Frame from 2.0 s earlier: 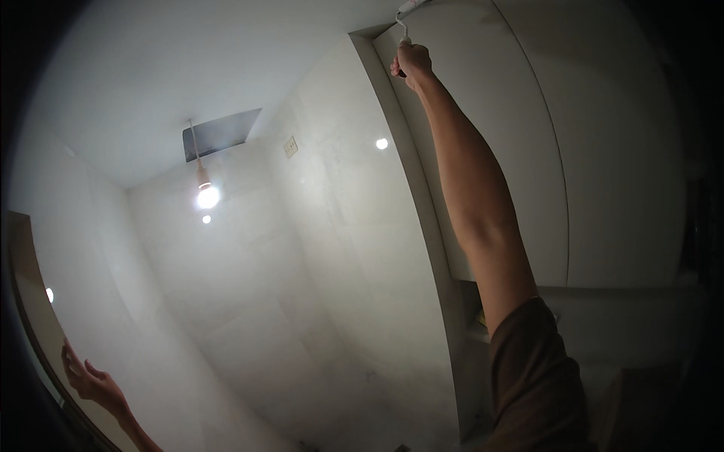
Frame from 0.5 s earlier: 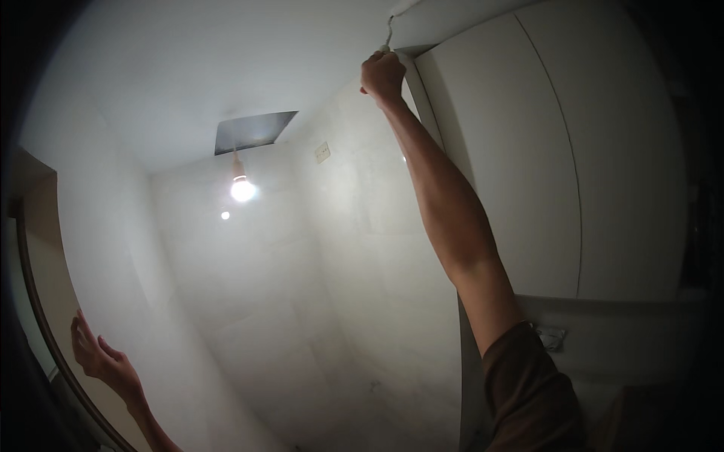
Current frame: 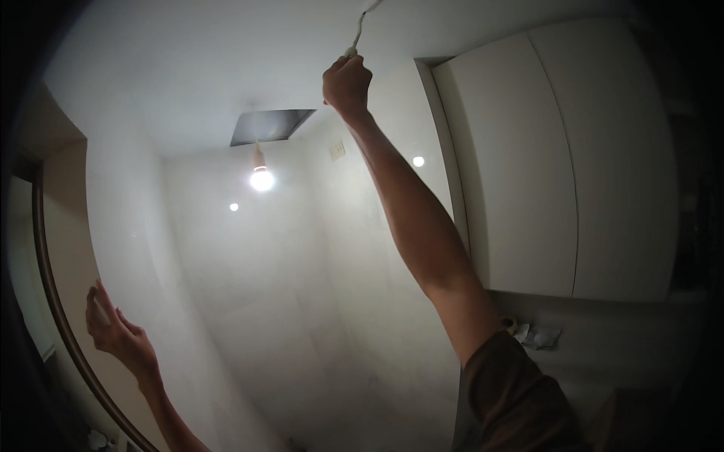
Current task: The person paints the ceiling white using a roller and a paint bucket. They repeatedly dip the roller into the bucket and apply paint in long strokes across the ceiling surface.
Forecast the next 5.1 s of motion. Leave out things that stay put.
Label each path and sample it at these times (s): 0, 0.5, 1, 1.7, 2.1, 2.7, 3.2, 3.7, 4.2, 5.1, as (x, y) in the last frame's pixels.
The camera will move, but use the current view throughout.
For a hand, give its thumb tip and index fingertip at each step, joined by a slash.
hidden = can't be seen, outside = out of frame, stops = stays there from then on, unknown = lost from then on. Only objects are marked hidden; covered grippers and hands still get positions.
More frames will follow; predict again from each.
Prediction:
small white paint roller: (359, 35) (341, 37) (415, 57) (447, 72) (464, 67) (429, 55) (401, 66) (411, 52) (421, 23) (401, 37)
left hand: (112, 313)/(96, 280) (109, 312)/(95, 281) (102, 313)/(91, 283) (93, 316)/(83, 291) unknown
right hand: (340, 57)/(345, 65) (337, 54)/(339, 68) (410, 66)/(400, 83) (441, 83)/(438, 94) (460, 77)/(455, 89) (424, 67)/(420, 84) (409, 82)/(407, 98) (414, 54)/(422, 66) outside/(447, 13) (392, 53)/(387, 64)

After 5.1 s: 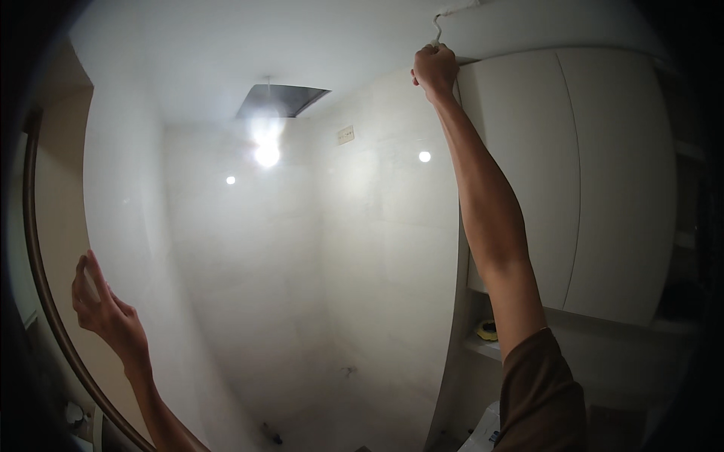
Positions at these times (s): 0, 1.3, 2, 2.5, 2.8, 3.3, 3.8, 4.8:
small white paint roller: (439, 32) outside outside outside outside outside outside outside
left hand: (102, 291)/(90, 252) (114, 302)/(92, 253) stops
right hand: (427, 46)/(420, 56) (228, 34)/(236, 17) (189, 20)/(193, 8) (223, 17)/(226, 7) (225, 10)/(228, 2) (226, 9)/outside (197, 12)/(202, 2) outside

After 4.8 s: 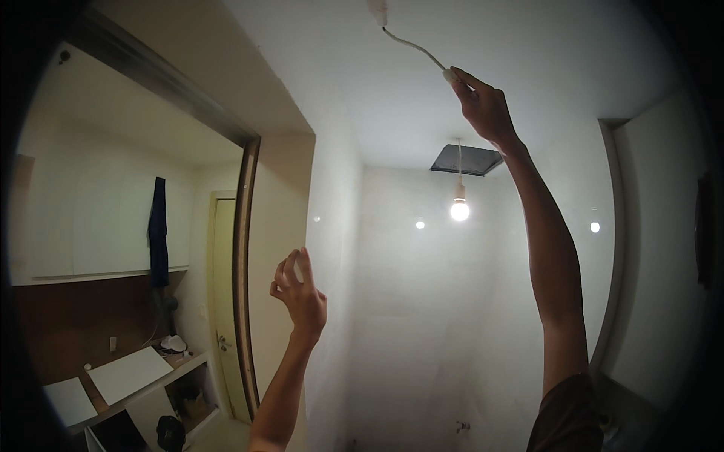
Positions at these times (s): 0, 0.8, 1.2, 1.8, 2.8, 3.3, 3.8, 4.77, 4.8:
small white paint roller: (427, 53) (369, 44) (444, 48) (375, 21) (413, 28) (576, 73) (568, 77) (647, 132) (647, 132)
left hand: (304, 290)/(302, 251) (305, 291)/(304, 250) (305, 291)/(304, 250) (307, 292)/(304, 250) (301, 289)/(299, 249) (292, 284)/(292, 248) (286, 278)/(288, 247) (273, 274)/(276, 248) (272, 274)/(276, 248)
right hand: (453, 80)/(452, 71) (399, 66)/(399, 60) (474, 80)/(475, 75) (405, 40)/(408, 41) (442, 51)/(441, 49) (597, 104)/(591, 104) (588, 113)/(584, 105) (650, 152)/(645, 156) (651, 152)/(645, 157)

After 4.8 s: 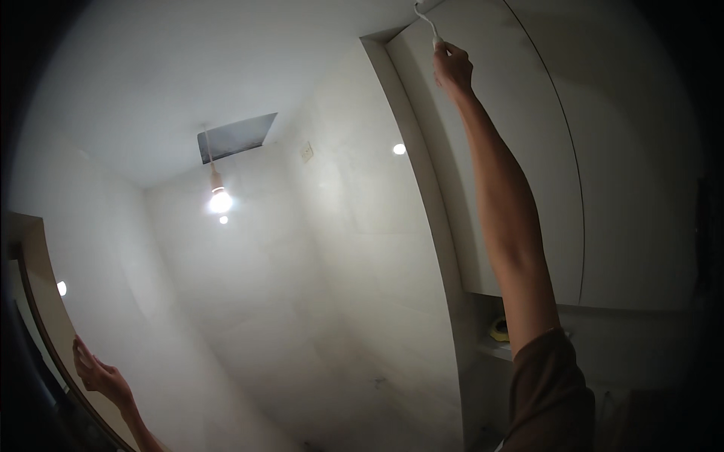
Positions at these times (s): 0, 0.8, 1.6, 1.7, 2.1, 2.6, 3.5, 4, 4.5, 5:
small white paint roller: (431, 25) (423, 16) (430, 19) (417, 17) (366, 16) (406, 39) (330, 35) (382, 38) (381, 34) (288, 35)
right hand: (439, 44)/(432, 53) (426, 31)/(422, 46) (423, 35)/(423, 43) (410, 31)/(415, 37) (368, 39)/(367, 47) (403, 57)/(402, 65) (316, 63)/(325, 64) (369, 54)/(376, 56) (367, 51)/(371, 58) (281, 68)/(291, 66)

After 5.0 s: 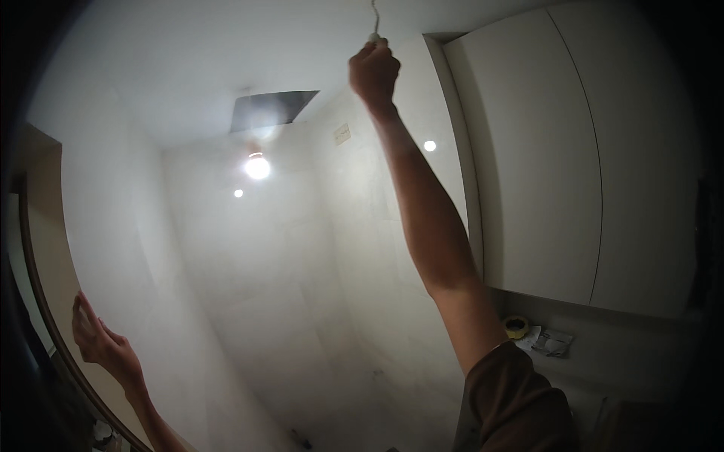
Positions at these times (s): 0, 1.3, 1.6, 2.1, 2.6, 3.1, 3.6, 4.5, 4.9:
small white paint roller: (377, 18) (436, 26) (409, 4) outside (451, 0) outside outside (130, 21) (179, 14)
left hand: (95, 323)/(79, 293) (107, 333)/(83, 292) (108, 334)/(84, 291) (105, 332)/(83, 292) (103, 330)/(82, 291) (113, 333)/(84, 291) (116, 333)/(87, 289) (119, 330)/(90, 284) (116, 327)/(88, 283)
right hand: (365, 46)/(371, 47) (456, 55)/(453, 56) (432, 31)/(431, 32) (426, 18)/(423, 21) (473, 24)/(471, 24) outside (300, 3)/(306, 4) (147, 30)/(165, 32) (197, 32)/(206, 37)

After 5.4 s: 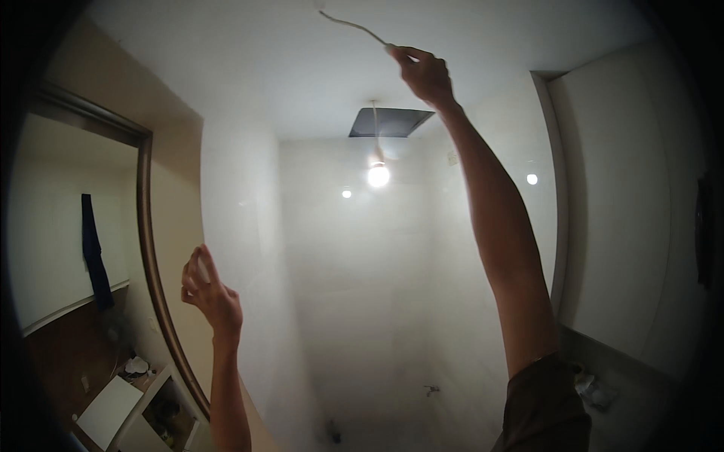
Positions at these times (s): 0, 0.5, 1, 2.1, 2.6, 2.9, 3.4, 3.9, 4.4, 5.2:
small white paint roller: (364, 29) (485, 57) (306, 41) (526, 116) (365, 340) (373, 404) (375, 413) (375, 416) (386, 424) (403, 429)
left hand: (212, 290)/(202, 247) (206, 287)/(199, 245) (208, 286)/(200, 243) (212, 269)/(209, 254) (359, 356)/(366, 347) (365, 424)/(374, 415) (366, 425)/(373, 419) (366, 427)/(375, 421) (371, 430)/(383, 429) (373, 436)/(384, 439)
right hand: (391, 52)/(396, 54) (502, 82)/(503, 83) (328, 55)/(336, 58) (530, 137)/(534, 139) (368, 374)/(374, 375) (357, 439)/(367, 439) (357, 441)/(367, 442) (347, 440)/(357, 444) (346, 435)/(351, 444) (357, 438)/(357, 445)

